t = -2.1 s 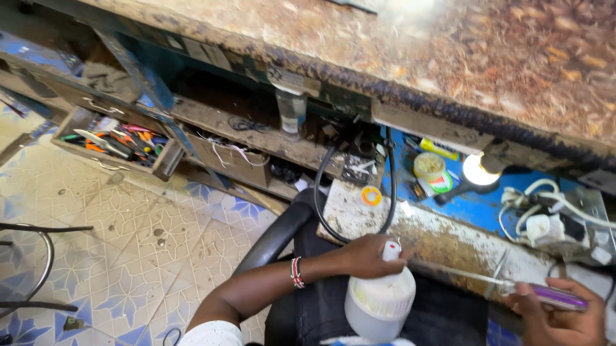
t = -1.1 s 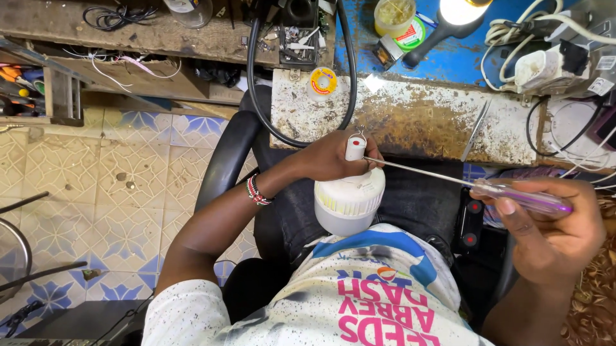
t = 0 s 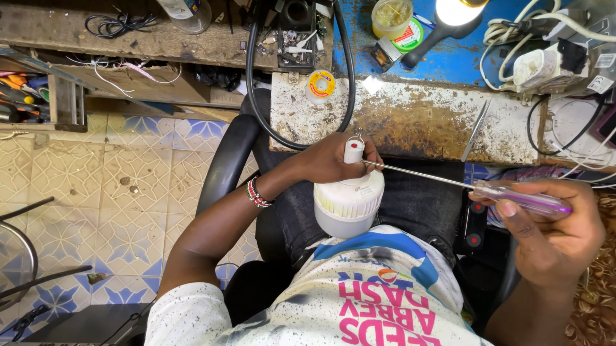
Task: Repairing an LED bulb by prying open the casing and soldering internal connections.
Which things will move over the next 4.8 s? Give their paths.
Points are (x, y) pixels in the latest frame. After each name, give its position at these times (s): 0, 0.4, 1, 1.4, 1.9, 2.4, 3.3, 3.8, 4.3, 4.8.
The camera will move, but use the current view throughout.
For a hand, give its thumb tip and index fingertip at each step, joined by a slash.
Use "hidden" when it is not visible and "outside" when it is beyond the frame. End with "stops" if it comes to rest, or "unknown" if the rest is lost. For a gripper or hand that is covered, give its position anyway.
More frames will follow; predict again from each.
purple-handled screwdriver: (476, 188) (470, 207) (464, 190) (470, 190) (465, 180) (460, 180) (457, 175) (465, 177) (472, 163) (469, 163)
left hand: (366, 170)/(371, 166) (372, 170)/(373, 165) (364, 167)/(365, 164) (364, 142)/(374, 158) (357, 134)/(365, 152) (355, 134)/(363, 150) (356, 133)/(363, 152) (360, 145)/(366, 148) (365, 145)/(368, 141) (361, 145)/(365, 145)
right hand: (502, 202)/(523, 188) (492, 214)/(464, 216) (468, 193)/(458, 173) (491, 190)/(461, 186) (481, 192)/(451, 167) (480, 208)/(472, 178) (498, 193)/(474, 188) (483, 180)/(490, 197) (503, 179)/(498, 157) (499, 179)/(498, 161)

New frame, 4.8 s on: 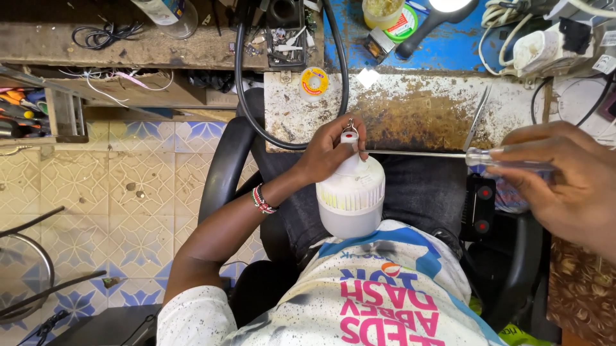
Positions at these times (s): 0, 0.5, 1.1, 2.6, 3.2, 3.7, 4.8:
purple-handled screwdriver: (469, 156) (474, 149) (475, 156) (376, 136) (377, 135) (409, 94) (432, 92)
left hand: (358, 143)/(362, 142) (358, 147)/(365, 141) (362, 145)/(369, 136) (357, 141)/(367, 135) (351, 146)/(354, 138) (350, 162)/(355, 144) (347, 140)/(345, 132)
right hand: (500, 171)/(499, 153) (507, 163)/(517, 145) (427, 149)/(414, 144) (364, 153)/(367, 146) (370, 150)/(372, 145) (397, 108)/(399, 103) (419, 99)/(410, 94)

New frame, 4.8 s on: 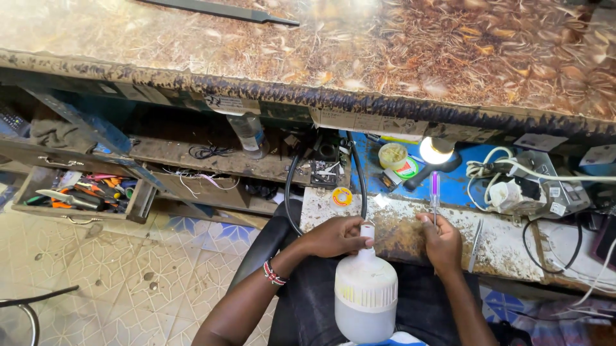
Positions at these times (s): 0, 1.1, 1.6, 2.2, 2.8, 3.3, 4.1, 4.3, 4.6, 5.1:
purple-handled screwdriver: (435, 216) (434, 213) (434, 213) (433, 212) (432, 214) (437, 228) (435, 233) stops
small white bulb cap with hook: (367, 233) (382, 236) (376, 235) (376, 236) (370, 235) (355, 229) (350, 235) (356, 233) stops
left hand: (368, 242)/(366, 237) (369, 243)/(378, 226) (370, 239)/(374, 229) (368, 237)/(382, 224) (366, 238)/(381, 224) (359, 224)/(371, 221) (362, 221)/(360, 231) (362, 221)/(364, 232) (365, 219)/(369, 229) (363, 219)/(369, 224)
right hand: (425, 220)/(418, 216) (425, 219)/(418, 218) (424, 218)/(417, 218) (423, 219)/(416, 219) (432, 215)/(417, 220) (439, 222)/(432, 212) (430, 224)/(425, 219) (428, 222)/(422, 219) stops

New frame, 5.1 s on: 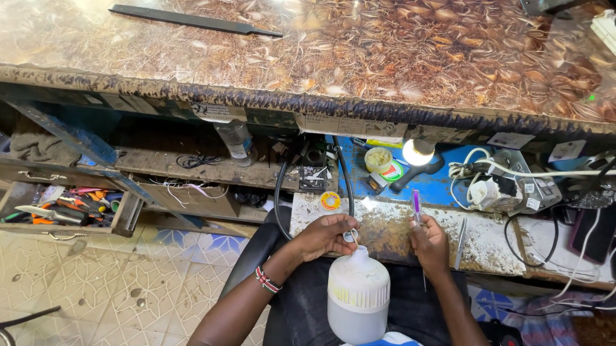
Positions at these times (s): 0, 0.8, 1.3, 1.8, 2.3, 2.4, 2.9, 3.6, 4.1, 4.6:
purple-handled screwdriver: (420, 234) (421, 236) (419, 237) (419, 239) (417, 225) (417, 233) (417, 233) (417, 233) (417, 237) (449, 245)
left hand: (353, 222)/(359, 228) (353, 235)/(365, 222) (352, 233)/(364, 221) (348, 228)/(361, 223) (346, 227)/(360, 224) (347, 227)/(361, 225) (353, 228)/(359, 224) (357, 233)/(358, 227) (345, 226)/(358, 223) (357, 229)/(356, 229)
right hand: (414, 223)/(409, 221) (411, 223)/(409, 226) (410, 222)/(408, 224) (411, 221)/(422, 224) (403, 223)/(406, 219) (385, 230)/(385, 223) (359, 238)/(357, 233) (357, 236)/(358, 234) (405, 225)/(420, 214) (445, 232)/(436, 231)

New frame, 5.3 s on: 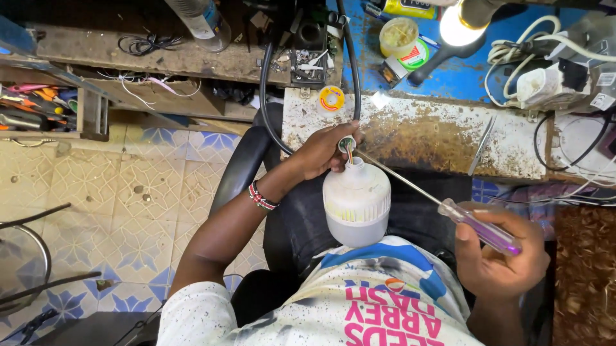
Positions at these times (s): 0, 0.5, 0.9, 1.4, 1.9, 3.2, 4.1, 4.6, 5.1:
purple-handled screwdriver: (444, 206) (428, 202) (422, 199) (415, 199) (420, 194) (423, 182) (424, 176) (410, 162) (413, 167)
left hand: (358, 123)/(354, 147) (361, 124)/(360, 141) (359, 128)/(363, 130) (356, 125)/(360, 139) (357, 126)/(357, 143) (352, 120)/(353, 140) (349, 123)/(351, 139) (347, 120)/(357, 135) (345, 118)/(355, 132)
right hand: (461, 225)/(481, 214) (442, 217)/(458, 210) (433, 219)/(452, 209) (426, 223)/(443, 212) (441, 213)/(441, 215) (454, 199)/(454, 176) (447, 197)/(464, 167) (380, 150)/(368, 142) (384, 156)/(380, 140)

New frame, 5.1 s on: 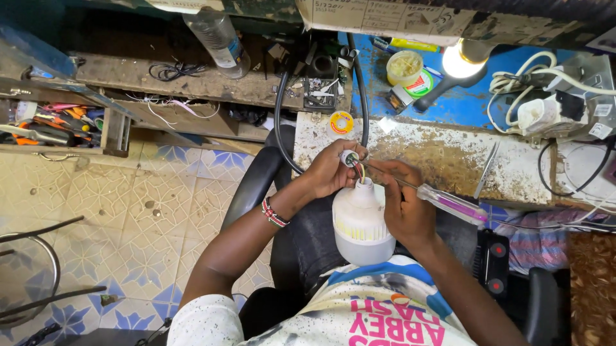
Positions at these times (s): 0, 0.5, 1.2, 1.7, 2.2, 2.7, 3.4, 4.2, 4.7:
purple-handled screwdriver: (420, 190) (436, 202) (447, 202) (449, 203) (446, 202) (444, 203) (452, 205) (466, 201) (476, 198)
small white bulb cap with hook: (349, 158) (347, 155) (349, 161) (348, 163) (348, 165) (349, 166) (350, 166) stops
left hand: (354, 142)/(363, 156) (353, 139)/(362, 154) (366, 150)/(367, 154) (363, 157)/(359, 156) (367, 158)/(363, 159) (367, 158)/(365, 159) (370, 157)/(371, 158) (371, 155)/(378, 162) (370, 155)/(376, 163)
right hand: (392, 179)/(388, 164) (403, 185)/(401, 168) (410, 183)/(409, 167) (408, 193)/(411, 170) (405, 193)/(409, 172) (405, 193)/(406, 173) (418, 188)/(415, 173) (425, 184)/(423, 169) (445, 181)/(435, 176)

